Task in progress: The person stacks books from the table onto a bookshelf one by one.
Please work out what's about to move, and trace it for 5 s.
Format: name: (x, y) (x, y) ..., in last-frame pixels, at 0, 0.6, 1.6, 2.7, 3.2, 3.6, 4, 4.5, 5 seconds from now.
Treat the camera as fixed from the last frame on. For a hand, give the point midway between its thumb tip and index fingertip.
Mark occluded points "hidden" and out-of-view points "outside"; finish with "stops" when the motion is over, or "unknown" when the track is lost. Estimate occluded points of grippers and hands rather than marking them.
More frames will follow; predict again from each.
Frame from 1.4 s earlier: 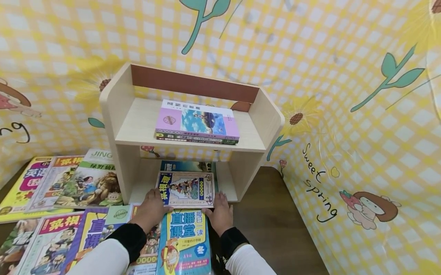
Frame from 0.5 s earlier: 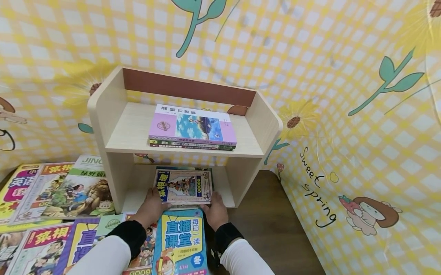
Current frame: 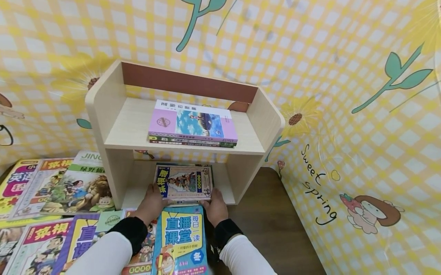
comic book with dark purple title banner: (183, 183) (188, 207) stops
blue and yellow book: (180, 241) (180, 241) (181, 243) (178, 243) (180, 240) (177, 232) (177, 229) (184, 229) (185, 244)
left hand: (157, 191) (150, 196) (164, 242) (154, 236) (158, 234) (152, 228) (153, 229) (149, 231) (139, 222)
right hand: (201, 193) (207, 199) (214, 248) (212, 245) (201, 231) (192, 237) (196, 234) (207, 226) (210, 229)

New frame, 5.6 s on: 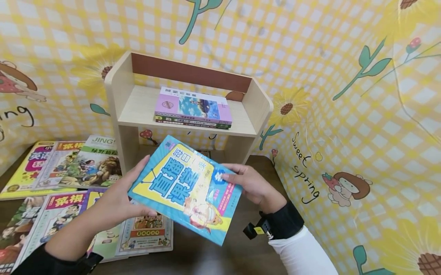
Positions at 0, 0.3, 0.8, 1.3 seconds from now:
blue and yellow book: (187, 188) (192, 171) (195, 134) hidden
left hand: (148, 180) (150, 166) (154, 142) unknown
right hand: (212, 171) (221, 149) (235, 125) unknown

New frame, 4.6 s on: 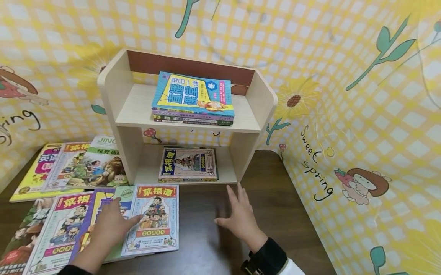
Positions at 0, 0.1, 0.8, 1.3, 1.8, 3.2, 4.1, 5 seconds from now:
pale blue comic book with red title banner: (153, 218) (153, 218) (154, 216) (154, 216) (167, 215) (181, 209) (191, 226) (187, 219)
left hand: (125, 206) (128, 209) (139, 214) (133, 211) (143, 209) (157, 205) (157, 206) (153, 209)
right hand: (215, 201) (213, 206) (208, 216) (206, 212) (196, 202) (191, 208) (203, 217) (203, 202)

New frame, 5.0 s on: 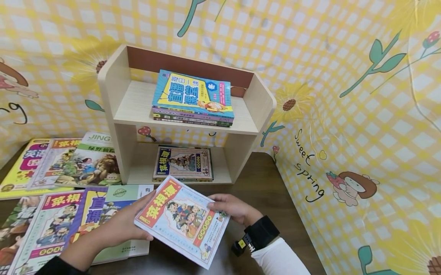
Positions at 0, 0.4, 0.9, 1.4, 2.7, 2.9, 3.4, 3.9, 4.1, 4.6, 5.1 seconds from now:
pale blue comic book with red title banner: (184, 219) (178, 203) (171, 183) (176, 181) (183, 174) (184, 170) (185, 163) stops
left hand: (149, 209) (143, 202) (138, 190) (146, 186) (160, 180) (160, 177) (162, 172) (162, 169) (161, 169) (161, 169) (145, 181)
right hand: (199, 202) (208, 184) (197, 188) (195, 186) (199, 184) (201, 182) (201, 175) (200, 172) (200, 172) (200, 172) (203, 183)

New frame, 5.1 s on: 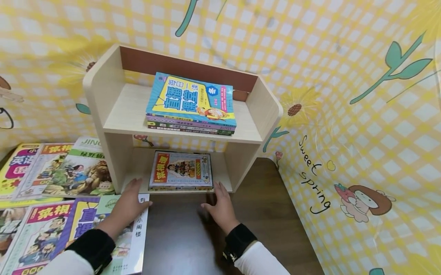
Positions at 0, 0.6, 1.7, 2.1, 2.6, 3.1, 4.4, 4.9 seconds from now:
mint green and white book: (122, 235) (122, 235) (115, 242) (128, 238) (159, 221) (159, 221) (174, 236) (174, 229)
left hand: (140, 190) (99, 231) (91, 235) (109, 229) (137, 217) stops
right hand: (202, 192) (192, 221) (196, 232) (179, 227) (172, 224) (174, 220) (190, 223) (190, 214)

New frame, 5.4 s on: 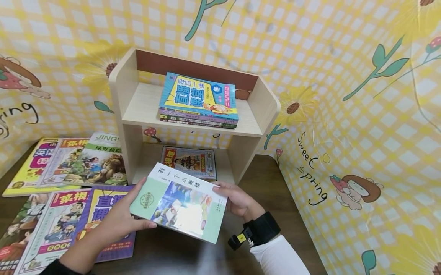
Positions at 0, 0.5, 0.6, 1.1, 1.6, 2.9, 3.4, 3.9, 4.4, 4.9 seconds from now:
mint green and white book: (180, 202) (178, 188) (178, 185) (173, 169) (179, 150) (196, 108) (201, 100) stops
left hand: (146, 195) (142, 191) (140, 190) (134, 179) (139, 157) (167, 105) (175, 97) stops
right hand: (202, 187) (210, 172) (211, 171) (209, 173) (215, 159) (225, 119) (227, 111) unknown

